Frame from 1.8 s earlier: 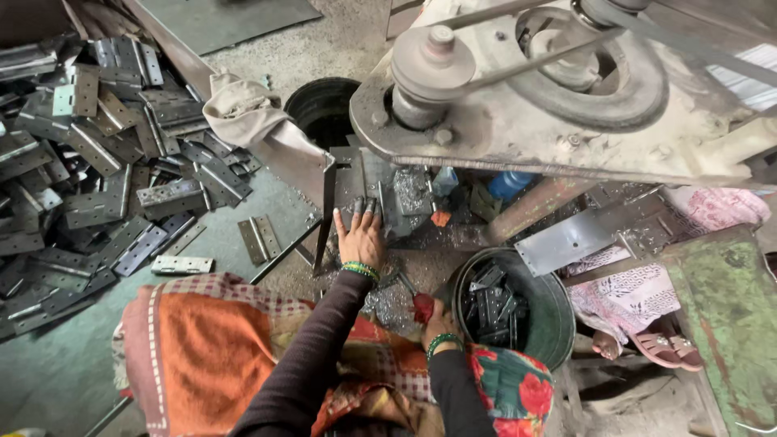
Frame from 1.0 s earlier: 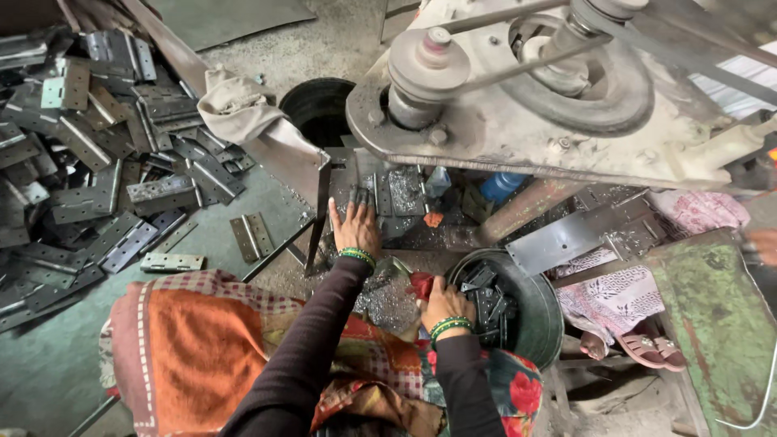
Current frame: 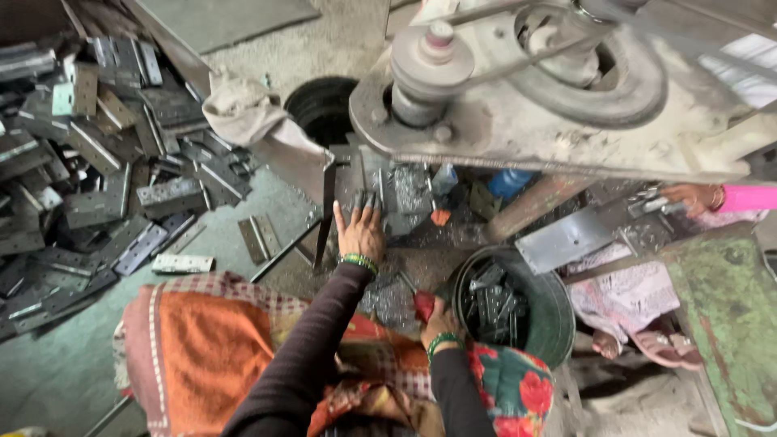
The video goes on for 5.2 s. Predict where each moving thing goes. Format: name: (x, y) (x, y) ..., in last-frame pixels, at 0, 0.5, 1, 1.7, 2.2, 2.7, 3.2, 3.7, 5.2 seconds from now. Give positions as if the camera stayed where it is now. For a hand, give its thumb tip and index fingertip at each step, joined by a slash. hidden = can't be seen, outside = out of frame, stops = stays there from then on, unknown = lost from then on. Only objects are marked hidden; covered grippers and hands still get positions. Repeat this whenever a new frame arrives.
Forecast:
steel hinge: (374, 194) (373, 183) (372, 178) (371, 178) (366, 206) hidden hidden hidden hidden
brownish steel hinge: (259, 238) (259, 238) (259, 238) (259, 238) (259, 238) (256, 235) (251, 246) (329, 207) (384, 208)
left hand: (376, 223)/(375, 201) (373, 215)/(371, 192) (373, 214)/(372, 188) (373, 211)/(376, 185) (385, 226)/(377, 201) (271, 231)/(250, 207) (246, 233)/(231, 225) (300, 217)/(298, 222) (398, 231)/(377, 205)

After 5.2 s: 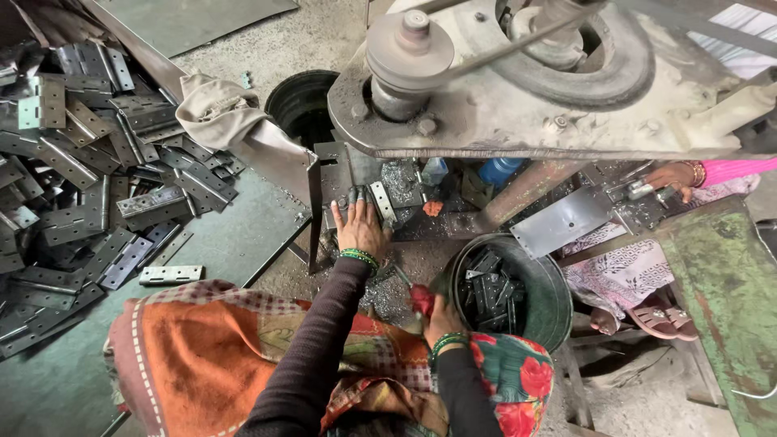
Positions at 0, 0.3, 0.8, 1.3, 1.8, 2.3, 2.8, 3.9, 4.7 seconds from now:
lever with red cloth-wrapped handle: (422, 299) (426, 288) (423, 295) (421, 298) (420, 292) (421, 285) (422, 283) (422, 297) (419, 301)
brownish steel hinge: (374, 204) (374, 208) (367, 198) (363, 199) (365, 190) (359, 179) (357, 184) (356, 171) (363, 182)
left hand: (390, 227)/(367, 201) (385, 232)/(364, 203) (380, 221)/(365, 190) (371, 222)/(363, 194) (372, 214)/(363, 192) (358, 206)/(362, 179) (367, 210)/(364, 188) (370, 188)/(363, 166) (374, 208)/(365, 195)
right hand: (418, 311)/(437, 300) (428, 304)/(444, 291) (427, 311)/(442, 297) (431, 322)/(438, 297) (426, 313)/(437, 297) (427, 307)/(441, 290) (427, 304)/(443, 285) (430, 314)/(438, 291) (420, 317)/(435, 297)

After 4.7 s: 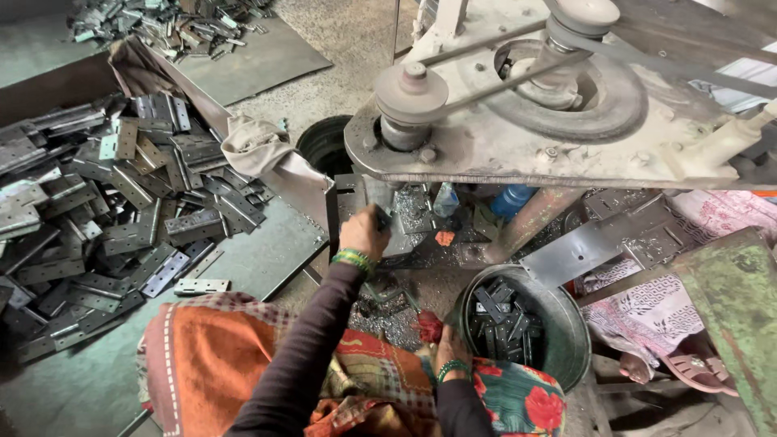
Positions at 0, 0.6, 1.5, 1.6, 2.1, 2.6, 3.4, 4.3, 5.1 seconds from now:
brownish steel hinge: (376, 209) (377, 229) (378, 219) (378, 215) (375, 208) (374, 201) (374, 208) hidden hidden
left hand: (386, 233)/(378, 221) (386, 251)/(380, 225) (383, 234)/(381, 224) (379, 238)/(379, 223) (375, 228)/(377, 209) (376, 219)/(378, 201) (377, 236)/(378, 223) (230, 223)/(209, 208) (217, 238)/(209, 231)

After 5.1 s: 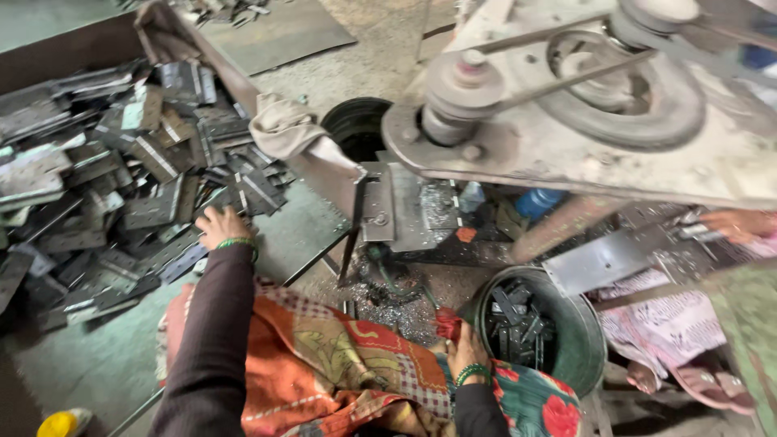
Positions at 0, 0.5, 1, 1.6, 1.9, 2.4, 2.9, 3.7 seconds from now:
lever with red cloth-wrapped handle: (448, 324) (446, 324) (450, 324) (450, 323) (449, 322) (449, 324) (448, 325) (456, 301)
grey steel hinge: (218, 206) (252, 228) (287, 240) (299, 240) (289, 253) (379, 238) (405, 235) (407, 223)
left hand: (238, 218)/(230, 210) (248, 221)/(240, 219) (284, 230)/(276, 221) (294, 225)/(285, 217) (285, 243)/(274, 237) (370, 251)/(368, 247) (395, 250)/(397, 252) (420, 247)/(402, 218)
right hand: (448, 342)/(464, 318) (450, 343)/(463, 319) (450, 339)/(466, 313) (450, 339)/(465, 314) (449, 339)/(465, 316) (448, 341)/(465, 314) (448, 342)/(463, 319) (453, 317)/(477, 309)

